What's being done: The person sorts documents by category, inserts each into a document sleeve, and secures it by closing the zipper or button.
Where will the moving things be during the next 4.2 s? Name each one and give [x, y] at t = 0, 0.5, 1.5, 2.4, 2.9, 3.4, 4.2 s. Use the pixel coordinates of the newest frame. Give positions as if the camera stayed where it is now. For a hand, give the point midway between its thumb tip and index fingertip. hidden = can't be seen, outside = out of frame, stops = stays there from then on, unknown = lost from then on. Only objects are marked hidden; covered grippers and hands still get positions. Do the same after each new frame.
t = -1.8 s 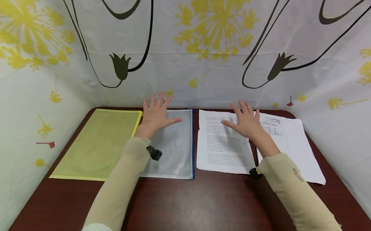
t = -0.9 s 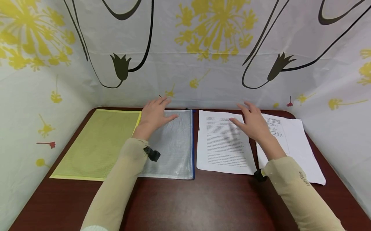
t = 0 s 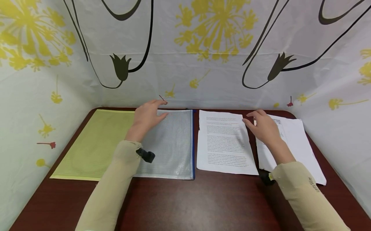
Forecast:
left hand: [171, 108] [163, 109] [146, 115] [135, 124] [132, 131] [132, 136] [133, 140]
right hand: [250, 118] [259, 121] [270, 125] [281, 129] [289, 132] [298, 137] [306, 147]

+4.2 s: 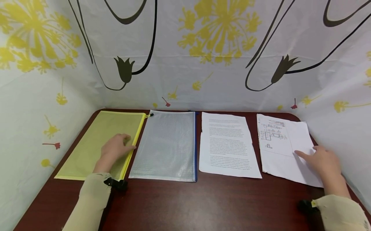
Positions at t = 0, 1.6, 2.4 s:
white document with a diagram: [289, 150] [294, 134] hidden
left hand: [136, 142] [128, 141] unknown
right hand: [311, 151] [328, 138] unknown

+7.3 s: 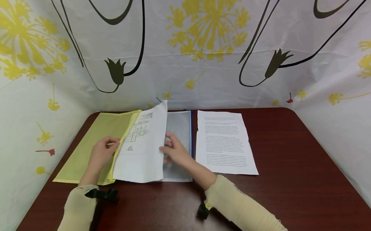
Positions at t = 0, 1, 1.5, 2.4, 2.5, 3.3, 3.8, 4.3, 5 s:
white document with a diagram: [142, 144] [139, 145] [139, 145] [132, 145] [131, 144] [121, 144] [113, 144] [102, 146] [95, 147]
right hand: [164, 140] [156, 148] [164, 137] [156, 138] [155, 138] [143, 144] [136, 143] [132, 146] [126, 146]

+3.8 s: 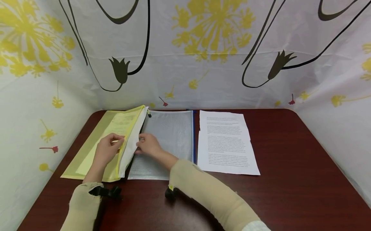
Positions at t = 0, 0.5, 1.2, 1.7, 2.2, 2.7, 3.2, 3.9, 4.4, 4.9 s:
yellow mesh zipper document sleeve: [103, 139] [100, 141] [98, 143] [96, 144] [97, 144] [95, 144] [96, 146] stops
white document with a diagram: [116, 142] [105, 144] [99, 145] [98, 146] stops
left hand: [128, 139] [126, 139] [125, 139] [123, 139] [122, 140] [121, 141] [120, 142] [119, 143] [119, 142] [126, 146]
right hand: [139, 142] [134, 145] [129, 144] [135, 136] [143, 126] [149, 118] [149, 111] [146, 114] [150, 116] [149, 121]

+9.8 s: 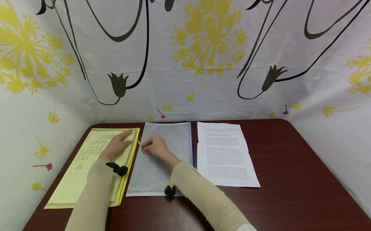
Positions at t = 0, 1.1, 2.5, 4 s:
right hand: [145, 149] [145, 154] [143, 158] [144, 165]

